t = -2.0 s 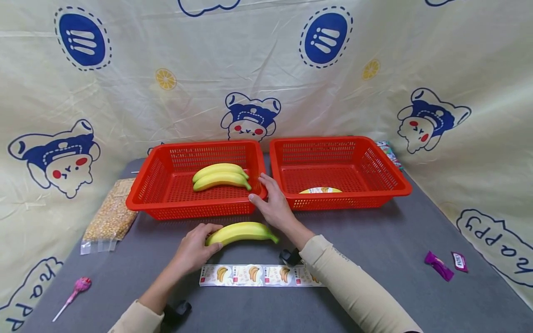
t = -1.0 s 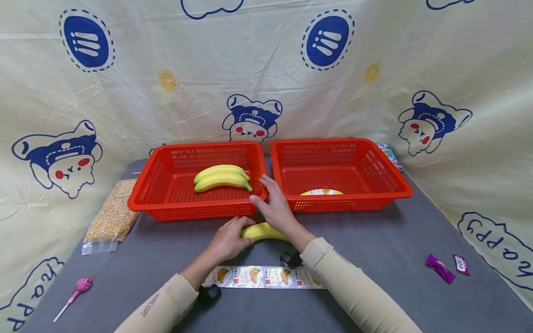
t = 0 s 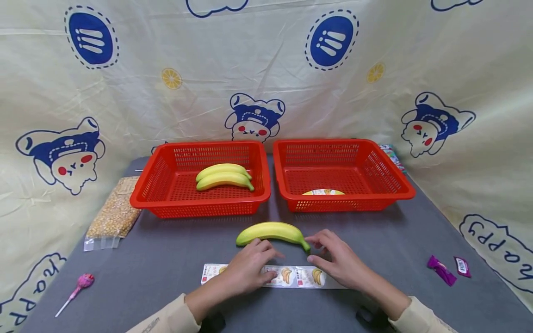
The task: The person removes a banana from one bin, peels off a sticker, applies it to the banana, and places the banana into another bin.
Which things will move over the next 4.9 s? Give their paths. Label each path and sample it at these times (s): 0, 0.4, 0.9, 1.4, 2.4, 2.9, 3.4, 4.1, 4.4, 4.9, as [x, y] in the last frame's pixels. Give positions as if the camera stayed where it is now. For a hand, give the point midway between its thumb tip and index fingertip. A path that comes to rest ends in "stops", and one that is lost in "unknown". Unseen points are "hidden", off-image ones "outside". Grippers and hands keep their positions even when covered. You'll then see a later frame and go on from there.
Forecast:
printed banana label sticker: [311, 277] [311, 277] [312, 278] [311, 279] [311, 280] [311, 280] [312, 276] [294, 254] [289, 253] [281, 253]
left hand: [289, 264] [296, 274] [294, 277] [295, 280] [295, 280] [295, 280] [295, 279] [297, 257] [294, 254] [283, 250]
right hand: [314, 248] [322, 270] [322, 273] [323, 276] [323, 274] [324, 278] [325, 272] [307, 254] [301, 254] [296, 252]

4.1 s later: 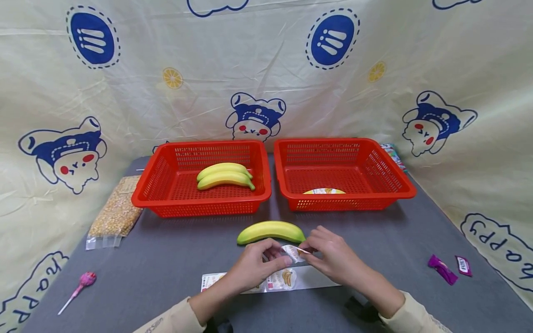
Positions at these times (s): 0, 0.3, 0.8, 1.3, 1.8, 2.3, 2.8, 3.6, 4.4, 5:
printed banana label sticker: [295, 253] [289, 252] [282, 252] [275, 231] stops
left hand: [297, 256] [294, 253] [284, 249] [276, 228] [273, 225] [273, 225] [273, 225] [272, 229] stops
right hand: [308, 253] [301, 253] [297, 251] [292, 231] [289, 228] [289, 227] [292, 224] [288, 231] stops

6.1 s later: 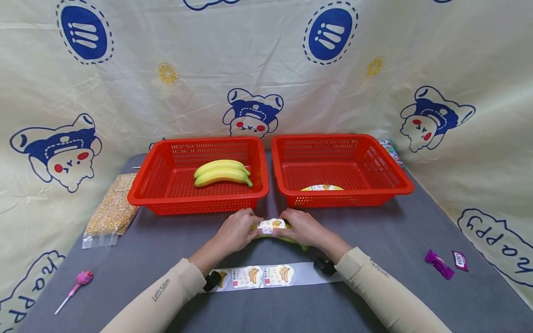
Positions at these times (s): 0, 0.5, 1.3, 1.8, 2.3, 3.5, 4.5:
left hand: [272, 226] [272, 226] [272, 227] [273, 227] [273, 231] [271, 232] [253, 235]

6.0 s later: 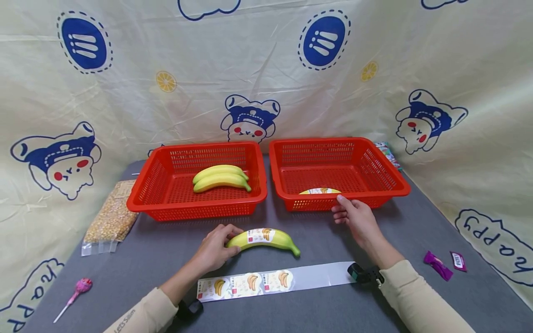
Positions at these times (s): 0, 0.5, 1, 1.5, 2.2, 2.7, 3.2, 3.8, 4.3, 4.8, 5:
yellow banana: [263, 238] [263, 238] [288, 206] [313, 170] [326, 174] [319, 179] [317, 183] stops
printed banana label sticker: [261, 236] [261, 236] [283, 204] [307, 169] [323, 171] [318, 177] [316, 181] stops
left hand: [252, 240] [252, 239] [271, 212] [296, 177] [313, 178] [312, 180] [311, 182] [318, 174] [298, 182] [261, 187] [242, 180]
right hand: [345, 199] [347, 196] [346, 196] [347, 196] [347, 196] [347, 196] [347, 196] [347, 195] [343, 199] [322, 211] [306, 209]

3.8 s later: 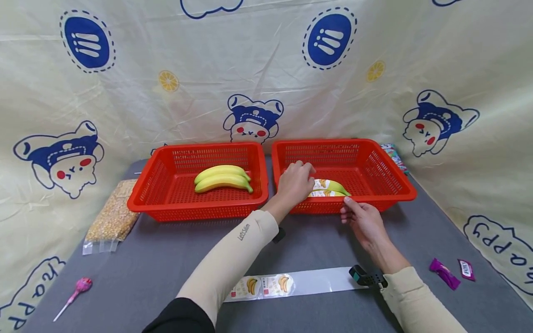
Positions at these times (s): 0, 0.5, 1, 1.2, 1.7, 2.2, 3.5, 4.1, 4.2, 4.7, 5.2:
yellow banana: [223, 181] [223, 181] [223, 181] [223, 181] [223, 181] [223, 181] [224, 182] [224, 180] [221, 174] [215, 167] [223, 216]
left hand: [321, 176] [300, 184] [262, 189] [243, 182] [216, 172] [211, 171] [220, 181] [217, 175] [215, 173] [204, 174] [212, 220]
right hand: [350, 198] [347, 202] [324, 214] [308, 212] [278, 199] [267, 190] stops

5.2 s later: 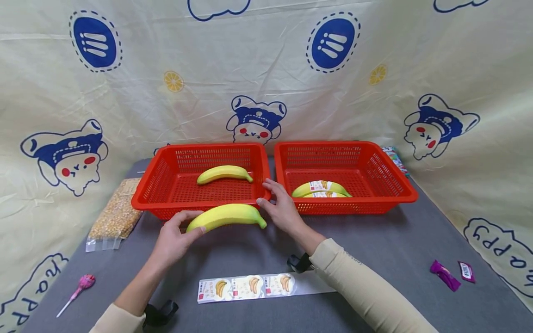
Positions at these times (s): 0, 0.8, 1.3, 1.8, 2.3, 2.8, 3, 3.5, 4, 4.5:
yellow banana: [227, 215] [264, 237] [274, 236] stops
left hand: [215, 219] [251, 239] [264, 239] [264, 236] [255, 245] [263, 270] [265, 276] [268, 282] stops
right hand: [270, 191] [269, 191] [270, 191] [271, 191] [281, 214] [291, 269] [293, 275] [292, 279] stops

